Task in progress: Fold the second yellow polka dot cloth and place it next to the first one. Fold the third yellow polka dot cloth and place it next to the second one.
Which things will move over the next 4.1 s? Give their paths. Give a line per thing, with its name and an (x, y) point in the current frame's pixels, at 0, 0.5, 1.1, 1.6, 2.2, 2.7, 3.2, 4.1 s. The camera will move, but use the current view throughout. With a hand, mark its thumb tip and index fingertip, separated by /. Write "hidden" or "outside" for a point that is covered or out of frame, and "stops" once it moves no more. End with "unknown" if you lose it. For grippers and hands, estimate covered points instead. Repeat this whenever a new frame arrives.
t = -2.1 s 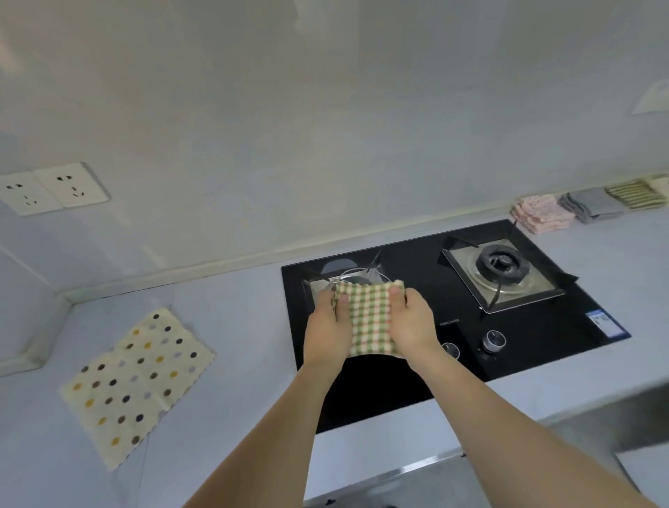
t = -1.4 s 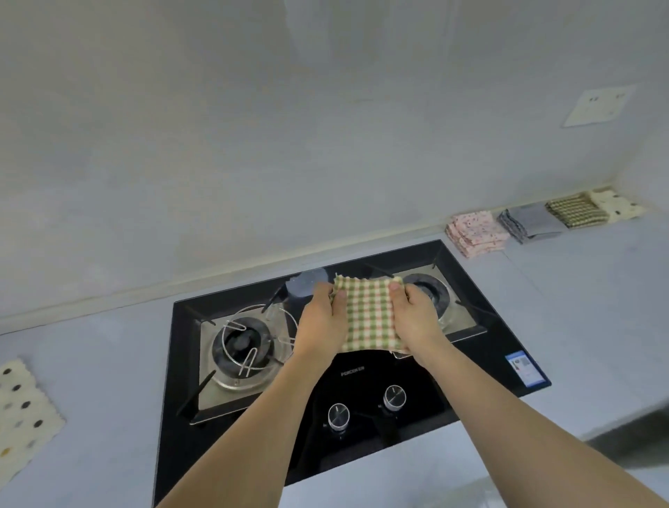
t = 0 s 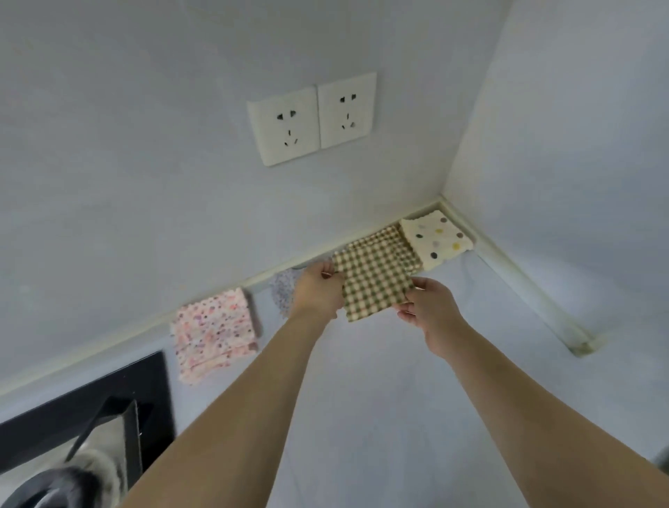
green checked cloth: (372, 279) (383, 253) (378, 254) (378, 254) (378, 254) hidden hidden hidden
left hand: (337, 275)/(341, 277) (354, 245)/(359, 247) (344, 265)/(338, 251) (170, 409)/(162, 383) outside unknown
right hand: (407, 295)/(402, 280) (416, 251)/(409, 247) (403, 263)/(405, 241) (255, 404)/(259, 361) outside unknown

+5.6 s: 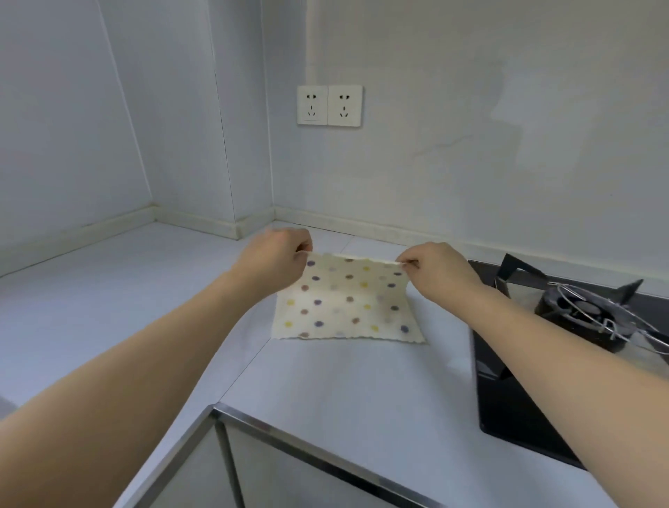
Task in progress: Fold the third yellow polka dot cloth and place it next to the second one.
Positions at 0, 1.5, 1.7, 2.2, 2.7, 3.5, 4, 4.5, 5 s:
yellow polka dot cloth: (348, 299) (358, 314) (361, 313) (372, 317) (378, 313) (364, 320) (357, 347) (361, 348) (355, 356)
left hand: (296, 248)/(303, 251) (297, 305)/(289, 316) (296, 304)/(292, 306) (310, 327)/(311, 318) (301, 313)/(297, 319) (297, 292)/(300, 291) (310, 318)/(325, 307) (329, 370)/(312, 372) (313, 331)/(302, 331)
right hand: (414, 260)/(396, 267) (421, 288)/(415, 302) (425, 286)/(419, 298) (436, 281)/(438, 289) (456, 282)/(456, 284) (455, 288)/(448, 285) (427, 316)/(420, 311) (431, 318)/(425, 313) (420, 310)/(427, 318)

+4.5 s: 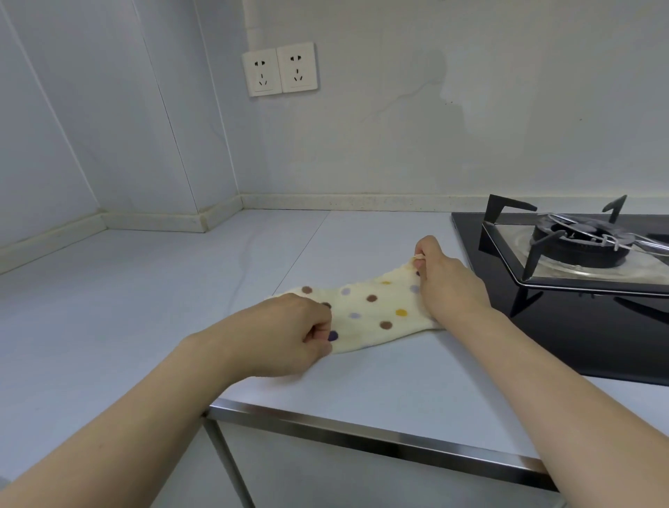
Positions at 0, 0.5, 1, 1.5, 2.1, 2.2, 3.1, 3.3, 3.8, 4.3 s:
yellow polka dot cloth: (361, 311) (354, 324) (359, 300) (355, 298) (327, 317) (332, 316) (348, 307) (351, 306) (338, 313) (351, 308)
left hand: (329, 336)/(310, 341) (304, 300)/(292, 304) (286, 281)/(276, 304) (281, 272)/(266, 299) (273, 287)/(271, 290) (275, 282)/(270, 280) (333, 313)/(319, 298) (343, 324)/(313, 293) (272, 299)/(269, 311) (240, 299)/(262, 299)
right hand: (429, 264)/(422, 261) (416, 258)/(425, 268) (430, 229)/(425, 242) (439, 226)/(428, 238) (346, 286)/(358, 271) (346, 291)/(359, 277) (370, 285)/(374, 263) (373, 285)/(374, 264) (350, 282)/(346, 257) (322, 317)/(333, 282)

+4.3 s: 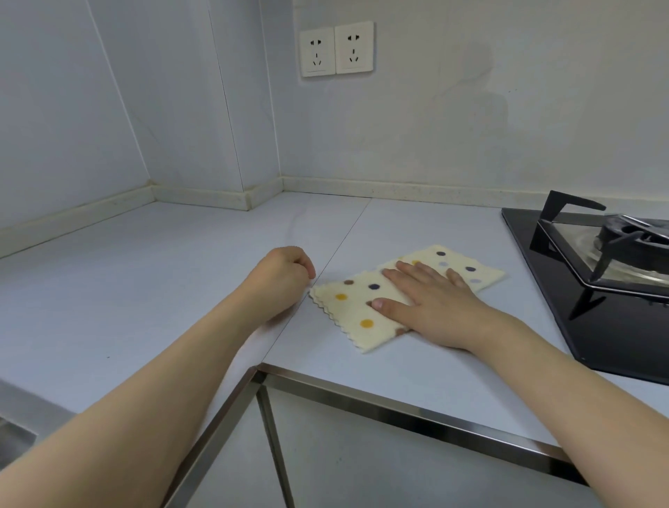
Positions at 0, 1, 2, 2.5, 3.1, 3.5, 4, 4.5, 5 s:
yellow polka dot cloth: (402, 293) (405, 287) (411, 354) (404, 318) (403, 320) (412, 323) (418, 320) (560, 293) (533, 217)
left hand: (292, 274)/(313, 276) (401, 321)/(372, 275) (333, 397)/(345, 409) (365, 281)/(355, 303) (359, 288)/(360, 275) (426, 328)/(406, 340) (450, 342)/(410, 326) (494, 234)/(502, 266) (489, 180)/(492, 197)
right hand: (375, 299)/(382, 266) (424, 271)/(428, 253) (455, 431)/(452, 416) (446, 276)/(449, 296) (433, 294)/(439, 295) (448, 299)/(447, 291) (441, 297)/(461, 312) (624, 211)/(619, 214) (582, 172)/(563, 202)

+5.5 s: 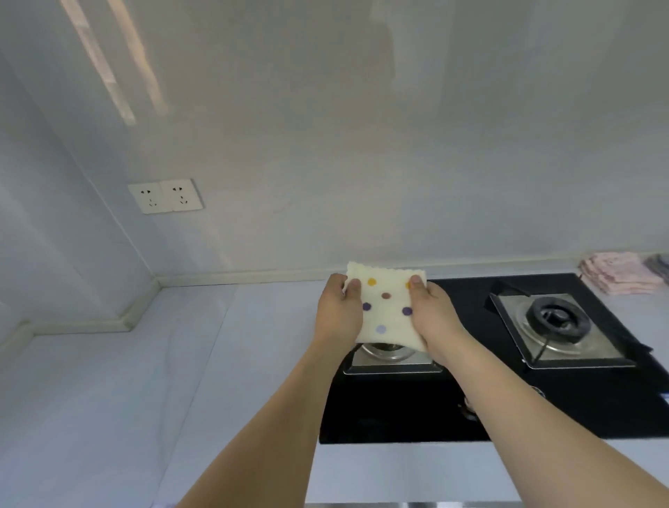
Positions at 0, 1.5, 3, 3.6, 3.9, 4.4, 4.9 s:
yellow polka dot cloth: (386, 306) outside outside outside outside outside outside
pink floral cloth stack: (619, 272) (619, 272) (619, 272) (619, 272) (620, 272) (607, 279) (640, 275)
left hand: (351, 279)/(355, 286) outside outside outside/(662, 248) (650, 250)/(614, 258) (633, 258)/(600, 266) outside/(622, 264)
right hand: (417, 275)/(405, 289) outside outside outside outside outside outside

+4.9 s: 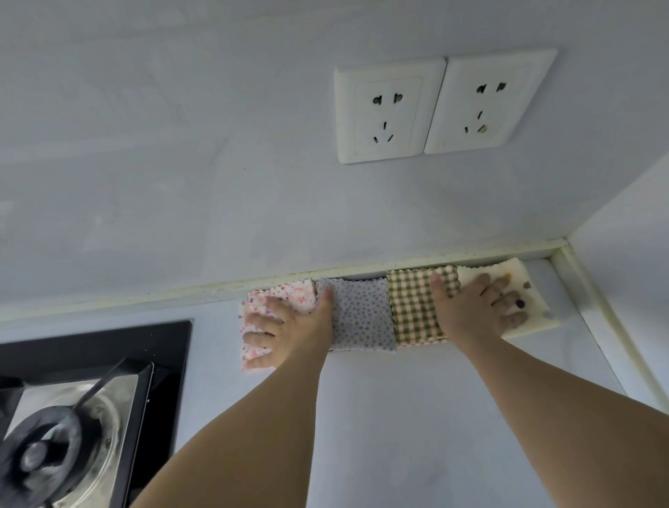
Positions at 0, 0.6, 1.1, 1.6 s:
green checked cloth: (423, 305) (421, 305) (439, 304) (439, 304)
pink floral cloth stack: (279, 322) (284, 320) (287, 319) (292, 317)
left hand: (326, 282)/(267, 299) (325, 287)/(276, 298) (253, 320)/(253, 325) (263, 309)/(248, 315)
right hand: (436, 276)/(490, 278) (434, 281)/(486, 278) (359, 290)/(386, 255) (339, 311)/(360, 292)

